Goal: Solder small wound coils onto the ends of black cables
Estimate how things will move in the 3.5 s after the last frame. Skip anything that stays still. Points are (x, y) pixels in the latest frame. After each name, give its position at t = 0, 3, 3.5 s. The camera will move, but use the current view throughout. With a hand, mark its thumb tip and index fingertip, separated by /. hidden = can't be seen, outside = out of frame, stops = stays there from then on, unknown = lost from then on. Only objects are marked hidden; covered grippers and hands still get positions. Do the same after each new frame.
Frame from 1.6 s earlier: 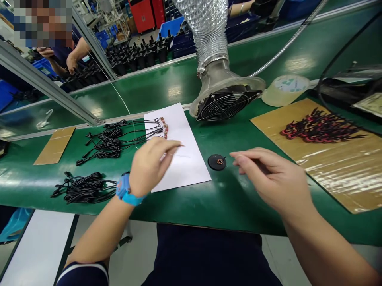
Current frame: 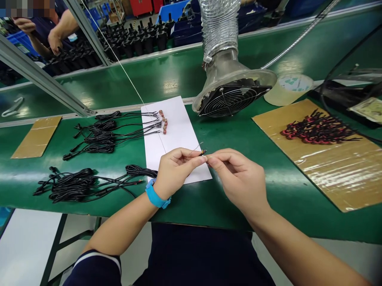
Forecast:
thin silver solder wire: (143, 103) (147, 108) (151, 114)
left hand: (208, 159)/(200, 157) (213, 159)/(215, 162) (217, 162)/(222, 164)

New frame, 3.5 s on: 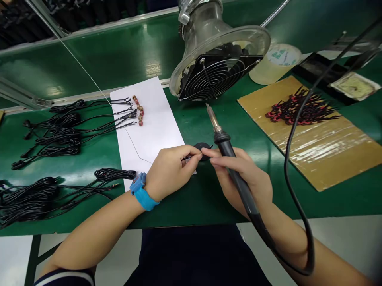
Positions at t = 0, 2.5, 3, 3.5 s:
soldering iron: (238, 176) hidden hidden (264, 202)
thin silver solder wire: (109, 102) (120, 109) (121, 109) (122, 106)
left hand: (199, 156)/(204, 158) (199, 153)/(200, 155) (198, 153)/(197, 157) (198, 152)/(194, 154)

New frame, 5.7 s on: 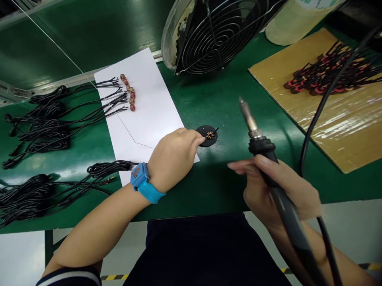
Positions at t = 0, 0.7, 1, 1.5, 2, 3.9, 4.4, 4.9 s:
soldering iron: hidden (246, 154) (243, 152) (249, 143) (236, 140) hidden hidden hidden
thin silver solder wire: (100, 91) (94, 75) (95, 74) (88, 82) (90, 80) (102, 88) stops
left hand: (201, 139)/(200, 143) (207, 145)/(209, 137) (205, 143)/(209, 140) (200, 135)/(200, 144) (199, 134)/(202, 142) (205, 133)/(204, 143) stops

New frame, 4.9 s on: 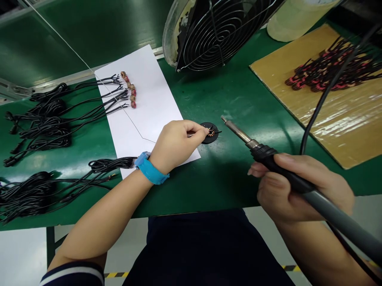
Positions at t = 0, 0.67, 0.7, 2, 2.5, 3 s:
soldering iron: hidden (254, 156) (255, 155) (245, 157) (242, 151) (265, 148)
thin silver solder wire: (103, 83) (94, 74) (94, 73) (91, 75) (90, 76) (93, 80)
left hand: (206, 130)/(206, 141) (204, 133)/(208, 134) (205, 133)/(208, 135) (214, 137)/(209, 135) (210, 136)/(208, 144) (207, 133)/(205, 143)

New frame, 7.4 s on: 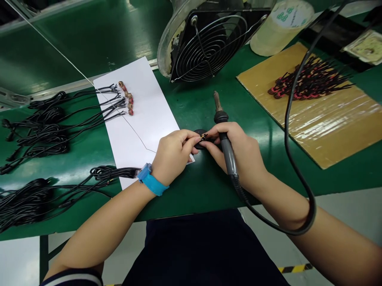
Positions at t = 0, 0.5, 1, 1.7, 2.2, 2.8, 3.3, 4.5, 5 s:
soldering iron: (227, 149) (241, 147) (283, 145) (301, 137) (291, 140) (273, 151) (258, 150) (297, 135) (207, 130)
bundled black cable: (113, 172) (112, 174) (109, 177) (107, 178) (103, 180) (103, 180) (104, 179) (130, 175) (120, 177)
small wound coil with black leads: (204, 137) (209, 140) (231, 137) (228, 136) (226, 145) (232, 143) hidden (237, 146) (179, 135)
thin silver solder wire: (101, 91) (93, 84) (87, 79) (80, 78) (75, 80) (77, 77) (80, 77) (52, 89) outside
left hand: (197, 138)/(200, 141) (196, 141)/(198, 143) (202, 146)/(204, 146) (203, 147)/(206, 148) (204, 153)/(207, 150) (205, 158)/(207, 150) (205, 153)/(207, 149) (116, 122)/(127, 113) (112, 184)/(108, 173)
right hand: (204, 143)/(208, 137) (213, 148)/(218, 134) (231, 148)/(230, 136) (225, 147)/(220, 131) (218, 150)/(220, 134) (223, 149)/(216, 141) (212, 148)/(207, 140) (229, 155)/(245, 128) unknown

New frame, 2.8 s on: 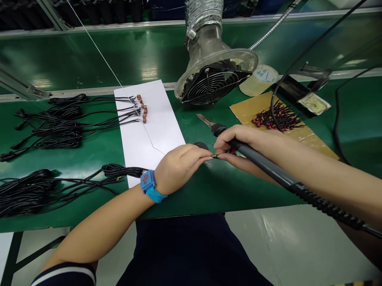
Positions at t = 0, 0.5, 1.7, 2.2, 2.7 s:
soldering iron: (257, 159) (247, 157) (271, 149) (214, 140) (169, 132)
bundled black cable: (124, 171) (124, 170) (142, 172) (129, 175) outside
small wound coil with black leads: (229, 153) hidden (232, 155) (190, 142) (152, 130)
thin silver solder wire: (123, 88) (124, 88) (96, 92) (52, 68) (52, 68)
left hand: (210, 161)/(211, 156) (209, 158)/(211, 155) (156, 124)/(159, 119) (121, 180)/(117, 169) outside
right hand: (222, 157)/(218, 150) (215, 154)/(211, 148) (227, 160)/(238, 143) unknown

